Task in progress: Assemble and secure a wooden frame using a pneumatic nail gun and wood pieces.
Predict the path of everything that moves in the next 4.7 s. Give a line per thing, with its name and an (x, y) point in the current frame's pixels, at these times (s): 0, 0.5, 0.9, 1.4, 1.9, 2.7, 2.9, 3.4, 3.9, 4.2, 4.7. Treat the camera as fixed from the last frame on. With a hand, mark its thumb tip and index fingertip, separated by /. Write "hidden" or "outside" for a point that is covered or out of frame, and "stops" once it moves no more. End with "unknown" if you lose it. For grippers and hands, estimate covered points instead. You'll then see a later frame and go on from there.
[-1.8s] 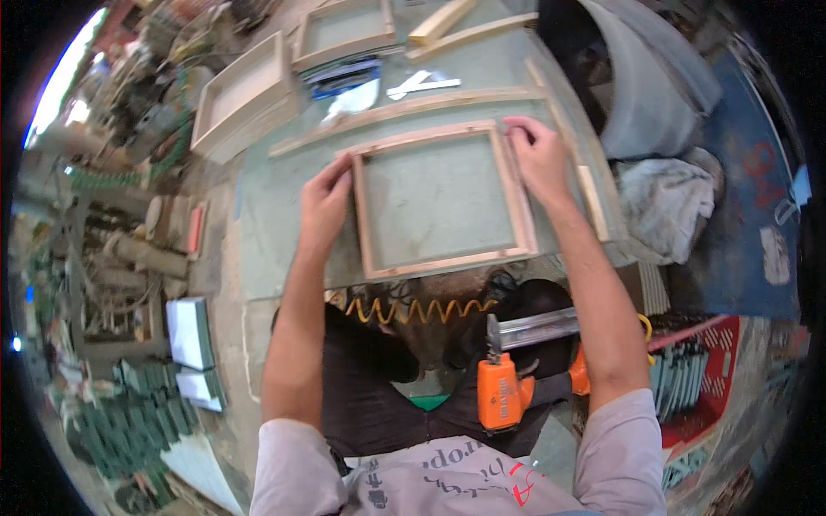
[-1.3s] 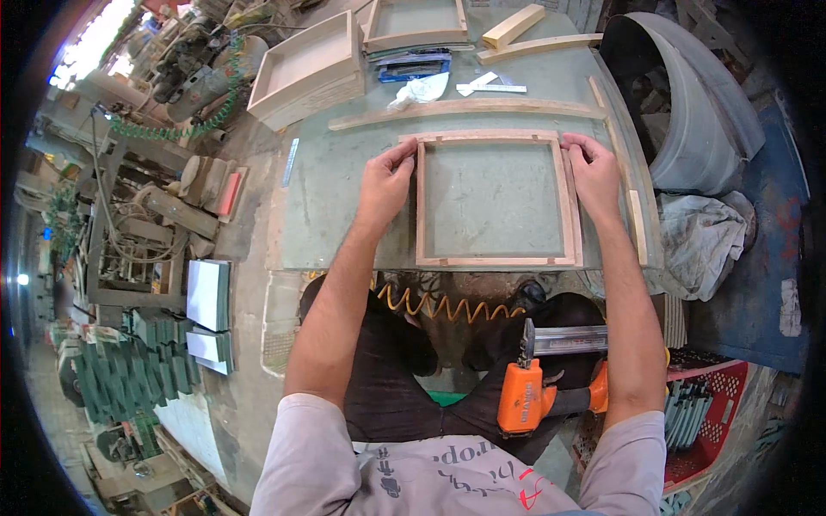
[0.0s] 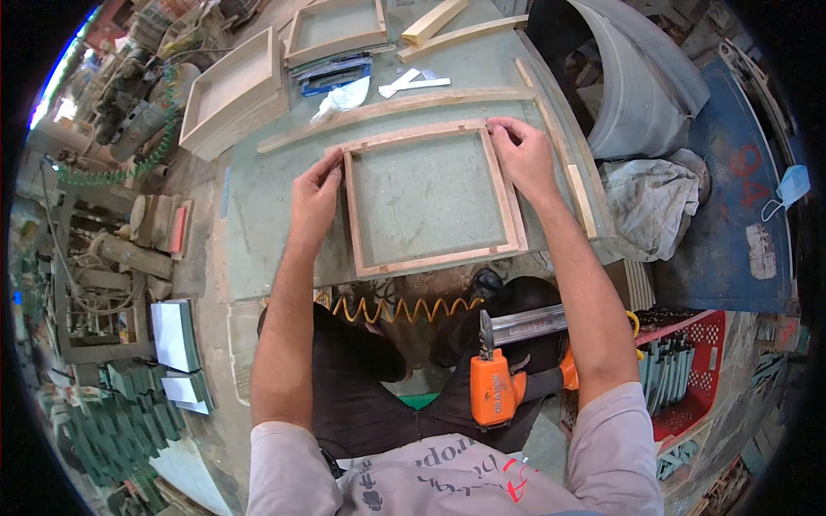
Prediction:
orange pneumatic nail gun: (518, 365) (518, 365) (523, 364) (542, 352) (534, 348) (502, 369) stops
left hand: (339, 166)/(339, 149) (346, 226)/(341, 200) (375, 272)/(369, 253) (378, 268)/(373, 256) (377, 266)/(361, 247) (378, 266)/(359, 248) (379, 268)/(360, 251) (379, 267)/(362, 255) (378, 267)/(373, 251) stops
right hand: (498, 127)/(492, 122) (493, 194)/(488, 168) (540, 400)/(540, 336) (561, 383)/(544, 327) (559, 390)/(537, 333) (449, 290)/(447, 269) (389, 238)/(403, 227) (387, 246)/(404, 243) (390, 247)/(402, 241) (471, 308)/(467, 275) (409, 265)/(416, 255)

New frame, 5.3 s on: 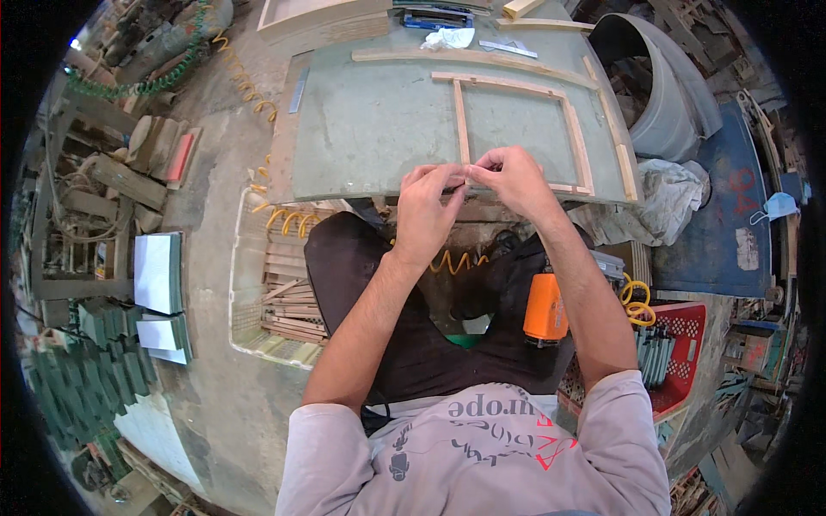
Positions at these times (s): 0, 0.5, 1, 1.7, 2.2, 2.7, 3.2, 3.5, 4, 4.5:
orange pneumatic nail gun: (564, 298) (564, 298) (569, 295) (559, 280) (515, 258) (513, 257) (513, 257) (513, 257) (537, 314) (549, 325)
left hand: (461, 190)/(460, 169) (461, 190)/(462, 178) (460, 186)/(460, 179) (461, 190)/(462, 176) (458, 197)/(463, 175) (456, 195)/(463, 175) (455, 195)/(464, 173) (448, 192)/(463, 174) (438, 191)/(457, 168) (464, 191)/(454, 163)
right hand: (467, 171)/(475, 175) (460, 171)/(474, 167) (589, 317)/(601, 257) (573, 328)/(567, 267) (538, 299)/(517, 242) (536, 301)/(515, 241) (538, 300)/(516, 242) (540, 296)/(517, 246) (554, 346)/(542, 299) (566, 367)/(558, 317)

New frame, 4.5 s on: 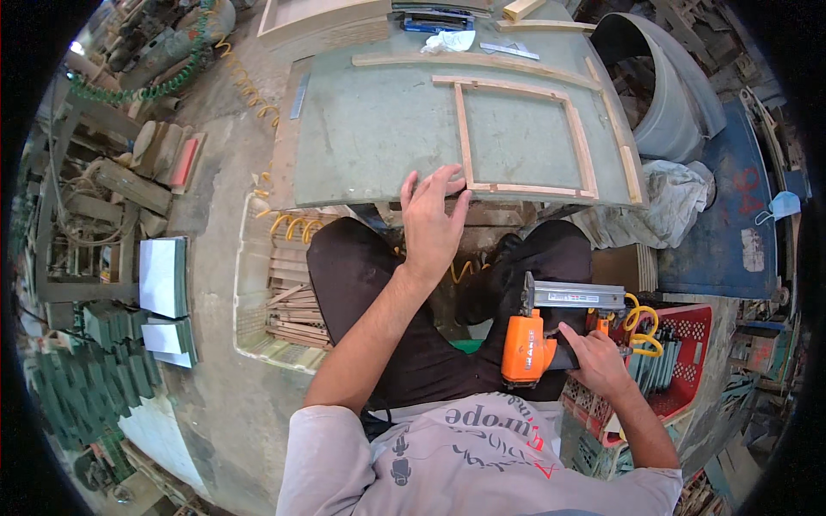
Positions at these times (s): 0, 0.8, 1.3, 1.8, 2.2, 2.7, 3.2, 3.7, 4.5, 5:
rectangular wooden frame: (523, 138) (523, 138) (515, 144) (517, 142) (522, 135) (519, 106) (505, 138) (515, 141) (516, 150) (520, 144)
left hand: (467, 196)/(456, 168) (466, 186)/(465, 181) (497, 92)/(495, 88) (498, 102)/(497, 96) (499, 84)/(492, 79) (449, 89)/(442, 82) (515, 232)/(499, 194) (550, 239)/(527, 194) (543, 241)/(523, 202) (457, 211)/(456, 193)
right hand: (571, 372)/(563, 322) (565, 302)/(566, 291) (531, 211)/(527, 195) (523, 209)/(520, 197) (522, 208)/(521, 190) (574, 151)/(570, 143) (541, 96)/(531, 86) (517, 88)/(509, 83) (520, 94)/(513, 89) (593, 186)/(589, 166)

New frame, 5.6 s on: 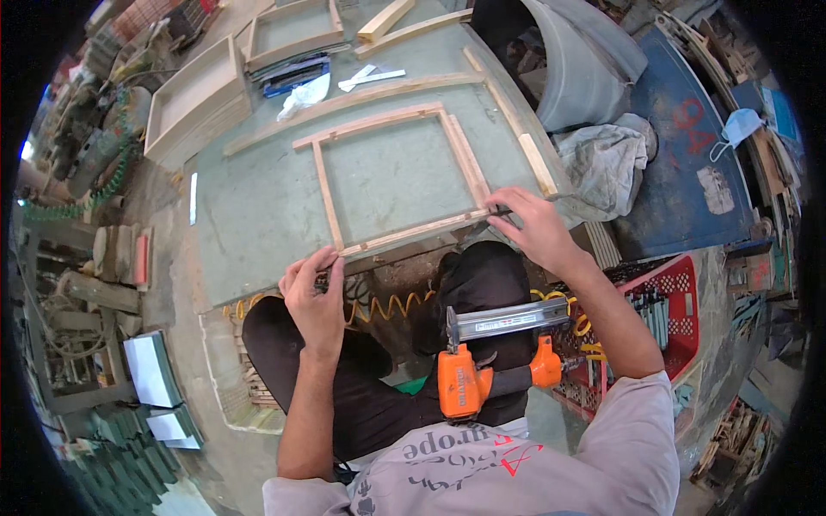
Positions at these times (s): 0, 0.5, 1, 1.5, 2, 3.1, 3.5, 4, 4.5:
orange pneumatic nail gun: (494, 362) (494, 362) (492, 358) (485, 358) (495, 348) (524, 296) (503, 355) stops
left hand: (337, 263)/(327, 248) (451, 238)/(448, 212) (419, 123)/(417, 104) (406, 115)/(407, 108) (464, 230)/(467, 198) (462, 227)/(471, 207) (467, 225)/(475, 206) (470, 219)/(474, 196) (470, 215)/(468, 193)
right hand: (494, 222)/(492, 202) (495, 350)/(493, 331) (498, 403)/(490, 375) (512, 392)/(489, 351) (521, 385)/(497, 342) (554, 319)/(528, 285) (530, 381)/(504, 349) (525, 386)/(500, 347) (523, 386)/(500, 347)

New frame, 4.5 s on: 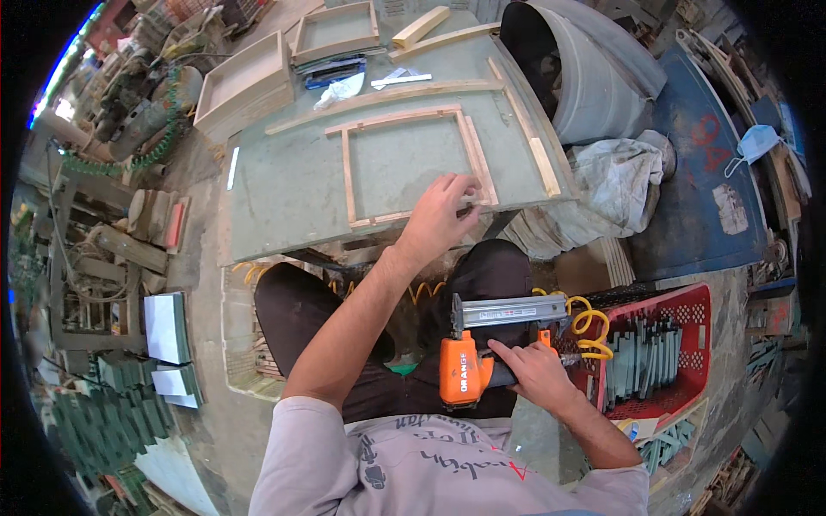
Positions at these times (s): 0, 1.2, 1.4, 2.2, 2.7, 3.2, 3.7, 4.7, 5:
orange pneumatic nail gun: (492, 348) (498, 357) (500, 358) (487, 355) (489, 351) (489, 350) (473, 352) (502, 344) (548, 175)
left hand: (476, 210)/(476, 188) (455, 292)/(456, 288) (456, 285)/(461, 280) (457, 286)/(452, 284) (455, 294)/(456, 291) (459, 302)/(454, 294) (443, 268)/(432, 272) (366, 150)/(370, 142) (375, 116)/(378, 113)
right hand: (513, 389)/(493, 342) (515, 394)/(511, 370) (515, 396)/(512, 370) (504, 403)/(500, 371) (502, 401)/(502, 369) (501, 400)/(503, 367) (476, 298)/(481, 294) (524, 395)/(524, 363) (564, 238)/(579, 208)

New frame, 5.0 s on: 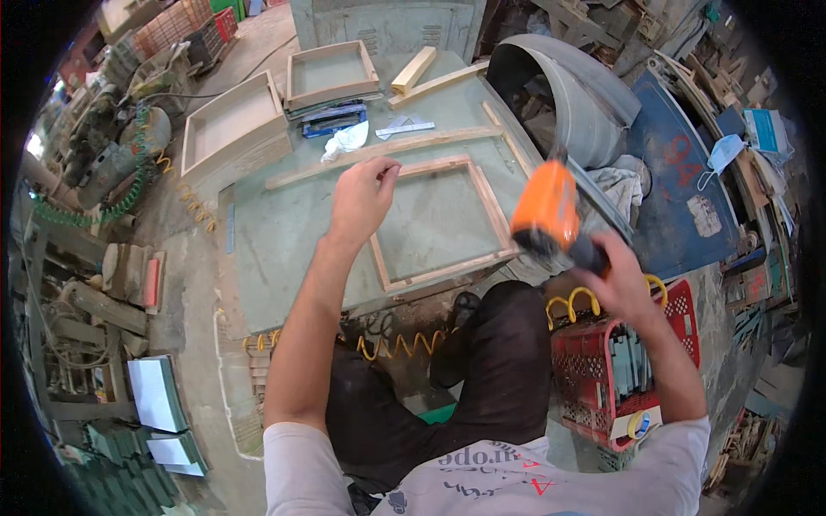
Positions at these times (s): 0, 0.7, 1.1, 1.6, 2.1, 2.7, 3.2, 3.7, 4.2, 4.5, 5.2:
rectangular wooden frame: (432, 223) (434, 227) (438, 225) (440, 225) (434, 232) (429, 209) (406, 166) (403, 164) (413, 209) (417, 219) (419, 225)
orange pneumatic nail gun: (568, 222) (505, 136) stops
left hand: (393, 169)/(393, 165) (405, 184)/(405, 173) (412, 189)/(411, 172) (411, 188)/(411, 172) (409, 191)/(403, 183) (369, 182)/(367, 180) (332, 162)/(344, 161) (324, 163)/(339, 163) (351, 180)/(360, 180) (356, 184)/(363, 184) (357, 186)/(363, 185)
right hand: (579, 273)/(589, 245) (509, 164)/(523, 151) (518, 167)/(534, 133) (462, 289)/(463, 258) (454, 288)/(462, 272) (471, 242)/(479, 220) (469, 162)/(474, 149) (472, 150)/(463, 145) (486, 232)/(484, 215) (481, 250)/(481, 228) (476, 262)/(476, 237)

